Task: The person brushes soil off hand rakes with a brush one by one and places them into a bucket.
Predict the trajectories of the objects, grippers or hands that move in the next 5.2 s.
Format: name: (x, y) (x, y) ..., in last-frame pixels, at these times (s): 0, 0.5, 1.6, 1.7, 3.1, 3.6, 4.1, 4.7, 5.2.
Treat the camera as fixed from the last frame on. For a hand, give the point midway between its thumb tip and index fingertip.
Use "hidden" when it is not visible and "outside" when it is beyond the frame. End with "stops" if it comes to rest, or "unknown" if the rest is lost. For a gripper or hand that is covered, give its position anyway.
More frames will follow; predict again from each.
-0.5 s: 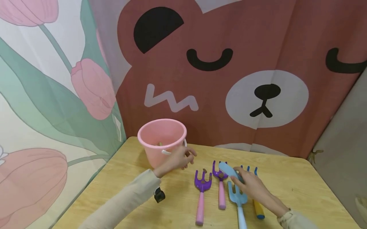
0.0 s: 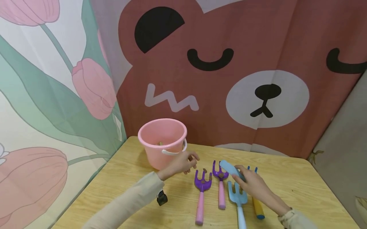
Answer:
light blue brush: (232, 170) (234, 172) (232, 174) (232, 174) (232, 177) stops
left hand: (199, 162) (199, 166) (198, 178) (199, 179) (201, 194) (202, 197) stops
right hand: (234, 171) (237, 174) (235, 175) (235, 175) (235, 178) (234, 179) stops

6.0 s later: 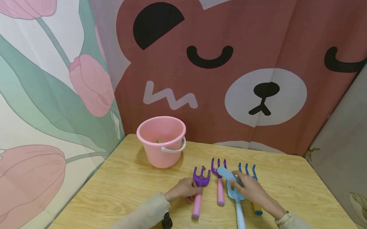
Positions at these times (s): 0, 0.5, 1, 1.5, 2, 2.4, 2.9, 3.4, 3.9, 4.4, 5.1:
purple hand rake with pink handle: (199, 190) (197, 187) (195, 187) (194, 186) (194, 183) stops
left hand: (201, 195) (199, 189) (199, 189) (198, 189) (200, 186) (202, 185) stops

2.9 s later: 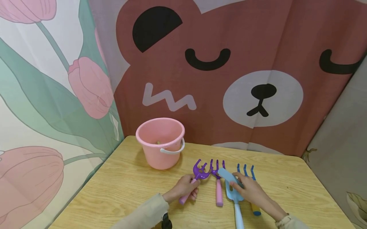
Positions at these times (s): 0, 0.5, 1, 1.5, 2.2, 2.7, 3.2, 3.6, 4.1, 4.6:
light blue brush: (230, 177) (229, 177) (228, 176) (226, 176) (224, 175) (221, 174) (215, 172) stops
right hand: (232, 180) (231, 179) (230, 178) (229, 177) (228, 177) (226, 178) (219, 176) stops

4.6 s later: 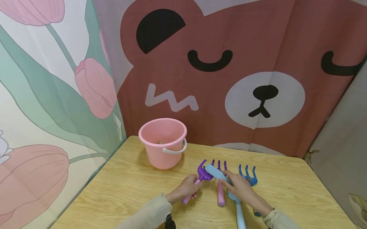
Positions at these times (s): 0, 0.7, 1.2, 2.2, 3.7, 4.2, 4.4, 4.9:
light blue brush: (218, 174) (225, 168) (221, 172) (221, 174) (226, 170) stops
right hand: (222, 178) (228, 170) (225, 175) (227, 178) (229, 174) stops

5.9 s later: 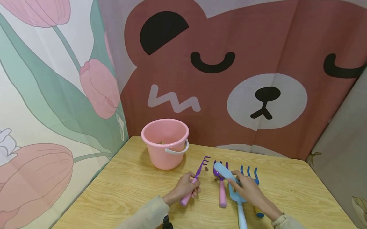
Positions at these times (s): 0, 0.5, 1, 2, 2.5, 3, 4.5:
light blue brush: (226, 173) (225, 174) (221, 174) (220, 173) (215, 173) (220, 173) (225, 176)
purple hand rake with pink handle: (194, 181) (196, 180) (197, 182) (198, 182) (201, 184) (201, 186) (195, 164)
left hand: (201, 182) (204, 182) (205, 185) (207, 186) (209, 188) (208, 192) (202, 166)
right hand: (230, 177) (230, 177) (226, 178) (225, 179) (220, 179) (226, 178) (232, 182)

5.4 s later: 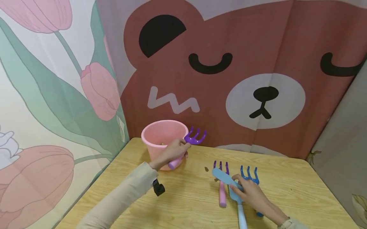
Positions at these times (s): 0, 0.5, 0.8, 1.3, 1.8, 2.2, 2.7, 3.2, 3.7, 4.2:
purple hand rake with pink handle: (186, 147) (180, 139) (178, 137) (174, 136) (172, 135) (172, 136) (174, 136) (173, 137) (174, 140) hidden
left hand: (191, 148) (186, 140) (182, 137) (177, 137) (175, 131) (172, 135) (173, 137) (173, 138) (174, 140) (172, 136)

